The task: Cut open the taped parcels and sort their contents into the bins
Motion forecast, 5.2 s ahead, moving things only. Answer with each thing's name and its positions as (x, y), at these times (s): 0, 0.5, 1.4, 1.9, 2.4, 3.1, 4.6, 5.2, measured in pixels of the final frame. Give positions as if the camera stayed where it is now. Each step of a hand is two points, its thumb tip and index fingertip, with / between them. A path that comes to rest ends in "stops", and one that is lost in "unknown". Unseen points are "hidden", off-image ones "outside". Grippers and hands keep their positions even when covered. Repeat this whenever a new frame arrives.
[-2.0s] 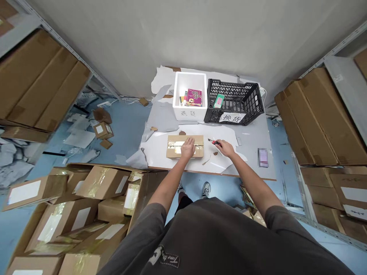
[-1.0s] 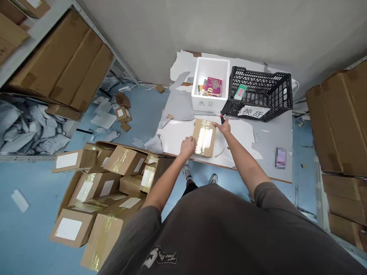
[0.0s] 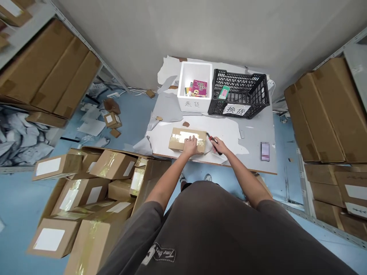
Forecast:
red and black utility knife: (215, 144) (215, 147) (216, 153) (219, 158) (214, 147) (212, 146) (208, 136) (206, 142)
left hand: (200, 154)/(197, 139) (199, 153)/(196, 138) (199, 155)/(196, 138) (199, 144)/(195, 130) (198, 139)/(195, 132) (197, 140)/(195, 134) (189, 149)/(184, 135) (186, 145)/(179, 134)
right hand: (209, 139)/(210, 142) (209, 145)/(211, 147) (207, 149)/(211, 151) (215, 153)/(216, 156) (211, 147)/(210, 144) (210, 146)/(211, 144) (201, 137)/(208, 137) (199, 136)/(202, 139)

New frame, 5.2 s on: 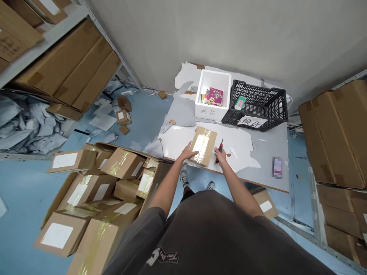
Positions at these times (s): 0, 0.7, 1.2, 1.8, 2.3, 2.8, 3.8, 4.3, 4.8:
red and black utility knife: (220, 151) (222, 146) (217, 151) (207, 138) (198, 133) (198, 136) (197, 133) (199, 136) (208, 145)
left hand: (199, 152)/(192, 140) (191, 148)/(192, 149) (195, 151)/(194, 151) (200, 147)/(192, 133) (201, 146)/(192, 131) (201, 147)/(192, 131) (199, 149)/(191, 131) stops
right hand: (214, 145)/(216, 148) (215, 142)/(215, 145) (211, 147)/(212, 149) (204, 138)/(204, 138) (197, 134)/(199, 133) (195, 142)/(199, 138) (194, 134)/(198, 133) (197, 141)/(200, 136) (204, 153)/(204, 149)

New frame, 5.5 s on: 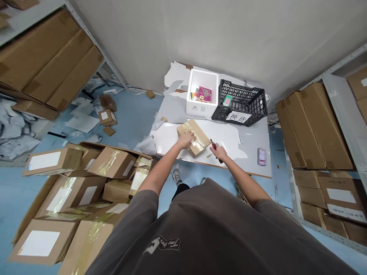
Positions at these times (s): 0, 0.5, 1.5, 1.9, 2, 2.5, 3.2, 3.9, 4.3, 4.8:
red and black utility knife: (216, 150) (210, 139) (213, 157) (217, 159) (218, 157) (212, 150) (217, 146) (210, 131) (206, 122) (207, 143)
left hand: (191, 146)/(194, 138) (194, 154)/(198, 145) (195, 156)/(199, 144) (199, 150)/(203, 139) (199, 147)/(202, 135) (198, 145)/(201, 134) (200, 144)/(200, 137) (187, 140)/(182, 131) (188, 147)/(181, 142) (187, 153)/(195, 149)
right hand: (209, 147)/(212, 149) (203, 144)/(209, 139) (205, 150)/(209, 154) (211, 151)/(212, 157) (214, 149)/(213, 155) (209, 150)/(209, 151) (212, 146)/(212, 145) unknown

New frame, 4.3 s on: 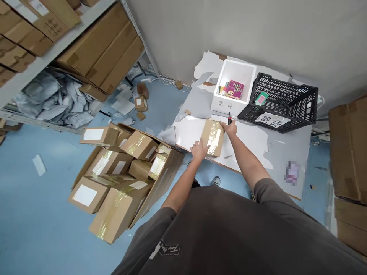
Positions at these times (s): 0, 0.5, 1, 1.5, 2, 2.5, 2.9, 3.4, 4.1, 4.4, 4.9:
red and black utility knife: (230, 121) (226, 143) (239, 139) (231, 145) (232, 146) (233, 150) (235, 155) stops
left hand: (205, 144)/(200, 137) (203, 149)/(213, 147) (217, 154)/(220, 141) (215, 155)/(219, 141) (215, 155)/(219, 142) (215, 155)/(218, 146) (215, 156)/(217, 146) (215, 155)/(218, 147) (219, 155)/(221, 143) (218, 157)/(221, 147) (218, 157)/(219, 148)
right hand: (222, 124)/(228, 124) (218, 142)/(224, 145) (234, 132)/(233, 135) (228, 147)/(230, 148) (228, 148)/(230, 149) (226, 149)/(231, 151) (225, 150)/(230, 152) (227, 150)/(229, 152) (229, 150)/(231, 152) (226, 149)/(229, 152) (225, 150)/(228, 153)

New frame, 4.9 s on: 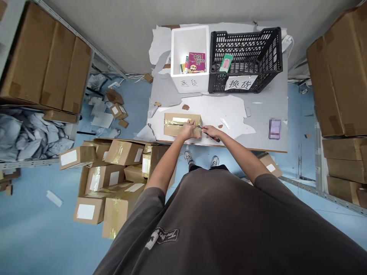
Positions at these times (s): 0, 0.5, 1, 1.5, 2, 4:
red and black utility knife: (210, 134) (212, 135) (210, 130) (210, 132) (210, 130) (233, 127)
left hand: (196, 140)/(195, 131) (197, 137)/(196, 127) (196, 127)/(194, 115) (193, 128)/(194, 117) (194, 128)/(194, 117) (191, 126)/(193, 117)

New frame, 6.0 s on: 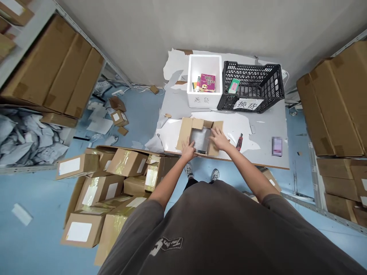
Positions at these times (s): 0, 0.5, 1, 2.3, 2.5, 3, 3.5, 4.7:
small taped cardboard parcel: (200, 137) (197, 136) (198, 135) (202, 135) (201, 134) (201, 133) (203, 134) (191, 135)
plastic-wrapped item: (200, 140) (198, 137) (200, 137) (201, 137) (201, 137) (201, 136) (203, 137) (191, 139)
left hand: (197, 155)/(196, 153) (201, 153)/(199, 151) (201, 154)/(200, 152) (197, 153)/(199, 155) (196, 151)/(198, 153) (195, 151)/(198, 152) (197, 151)/(199, 153) (187, 148)/(191, 143)
right hand: (212, 145)/(207, 138) (198, 142)/(206, 132) (196, 135)/(204, 130) (200, 149)/(194, 137) (201, 145)/(197, 138) (204, 147)/(198, 137) (201, 149)/(196, 139) (198, 143)/(193, 140)

